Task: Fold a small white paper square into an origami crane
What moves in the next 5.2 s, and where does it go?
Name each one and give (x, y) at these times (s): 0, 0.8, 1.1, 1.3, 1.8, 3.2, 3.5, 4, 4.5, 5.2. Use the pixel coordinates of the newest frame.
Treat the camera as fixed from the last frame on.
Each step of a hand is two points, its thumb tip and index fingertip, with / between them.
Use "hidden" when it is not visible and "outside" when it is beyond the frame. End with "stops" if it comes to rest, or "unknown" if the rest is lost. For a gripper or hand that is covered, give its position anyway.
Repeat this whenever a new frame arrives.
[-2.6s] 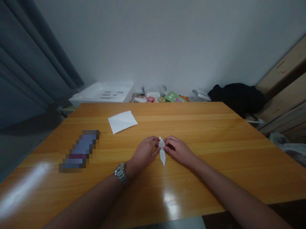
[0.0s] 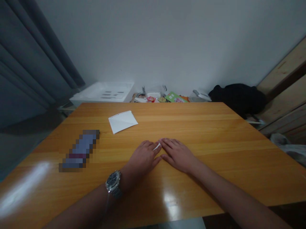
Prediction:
left hand: (162, 157)/(163, 146) (162, 157)/(162, 149) (160, 150)/(160, 147) (159, 149)/(160, 147) (160, 146)/(162, 146) (160, 153)/(163, 149) (160, 152)/(163, 148) (160, 150)/(162, 149) (159, 146)/(159, 148) (161, 146)/(162, 144)
right hand: (162, 155)/(159, 142) (168, 151)/(165, 139) (168, 148)/(164, 143) (168, 148)/(165, 144) (169, 145)/(166, 145) (165, 151)/(162, 151) (165, 152)/(161, 150) (165, 150)/(163, 151) (164, 147)/(164, 149) (165, 151)/(160, 146)

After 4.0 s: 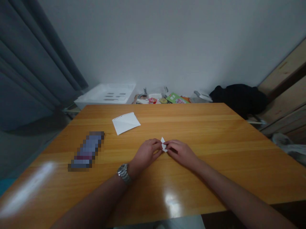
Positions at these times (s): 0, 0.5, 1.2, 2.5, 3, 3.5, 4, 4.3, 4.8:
left hand: (163, 150)/(164, 149) (162, 147)/(162, 149) (164, 147)/(164, 144) (164, 150)/(164, 148) (165, 158)/(167, 148) (165, 160)/(167, 148) (165, 159)/(165, 149) (163, 156)/(165, 149) (161, 153)/(164, 149)
right hand: (167, 151)/(166, 151) (166, 148)/(166, 149) (167, 151)/(162, 147) (170, 145)/(169, 146) (171, 142)/(170, 144) (168, 159)/(163, 143) stops

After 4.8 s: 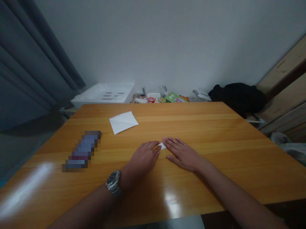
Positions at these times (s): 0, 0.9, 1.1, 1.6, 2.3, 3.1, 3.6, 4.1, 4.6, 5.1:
left hand: (159, 153)/(162, 148) (162, 158)/(164, 149) (161, 158)/(164, 148) (161, 160)/(164, 149) (160, 152)/(161, 149) stops
right hand: (168, 158)/(163, 142) (168, 156)/(165, 138) (165, 161)/(161, 144) (169, 157)/(165, 141) (167, 153)/(162, 153) (165, 151)/(163, 152) (165, 151)/(163, 150) (165, 150)/(164, 150) (165, 150)/(164, 151) (167, 149)/(166, 150)

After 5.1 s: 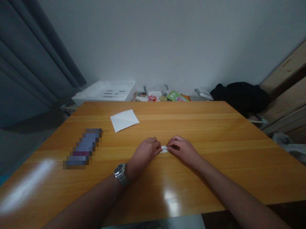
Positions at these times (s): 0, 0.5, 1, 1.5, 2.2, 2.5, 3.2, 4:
folded white origami paper: (164, 149) (164, 150) (164, 149) (165, 149) (165, 148) (164, 149) (164, 144) (166, 144)
left hand: (162, 150)/(159, 151) (162, 150)/(160, 150) (162, 149)/(160, 151) (162, 148)/(163, 150) (162, 148)/(164, 149) (162, 149)/(163, 148) (165, 159)/(167, 147) (166, 160)/(167, 148)
right hand: (168, 148)/(167, 149) (170, 148)/(169, 149) (171, 147)/(170, 149) (171, 147)/(170, 149) (168, 149)/(168, 149) (168, 147)/(167, 147) (169, 153)/(164, 143) (173, 150)/(167, 140)

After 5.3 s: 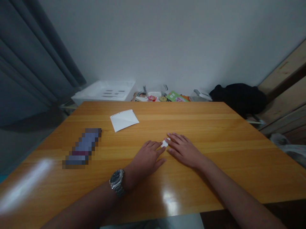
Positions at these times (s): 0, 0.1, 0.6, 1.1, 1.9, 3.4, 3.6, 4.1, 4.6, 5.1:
left hand: (165, 160)/(166, 149) (166, 160)/(167, 149) (163, 149)/(163, 146) (163, 150)/(163, 142) (162, 150)/(163, 143) (163, 152)/(164, 149) (163, 152)/(164, 150) (163, 152)/(163, 152) (160, 156)/(165, 152) (162, 158)/(165, 150)
right hand: (170, 150)/(165, 140) (170, 148)/(165, 140) (167, 149)/(164, 145) (166, 149)/(164, 142) (166, 149)/(166, 144) (167, 150)/(165, 150) (167, 151)/(164, 152) (168, 153)/(165, 155) (170, 156)/(163, 153) (171, 156)/(163, 151)

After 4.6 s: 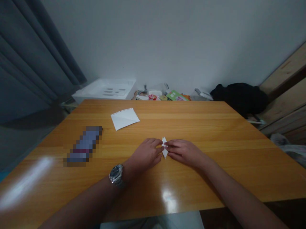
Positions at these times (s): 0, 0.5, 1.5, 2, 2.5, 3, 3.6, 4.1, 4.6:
left hand: (161, 154)/(166, 151) (163, 156)/(166, 149) (159, 148)/(161, 143) (162, 147)/(161, 147) (160, 147)/(160, 147) (161, 148)/(161, 147) (163, 149)/(164, 143) (164, 149)/(165, 143) (164, 149)/(163, 144)
right hand: (170, 154)/(164, 152) (171, 154)/(164, 149) (168, 151)/(163, 147) (168, 148)/(166, 147) (169, 145)/(165, 142) (166, 149)/(163, 147) (166, 148)/(165, 142) (166, 148)/(165, 142) (166, 148)/(165, 145)

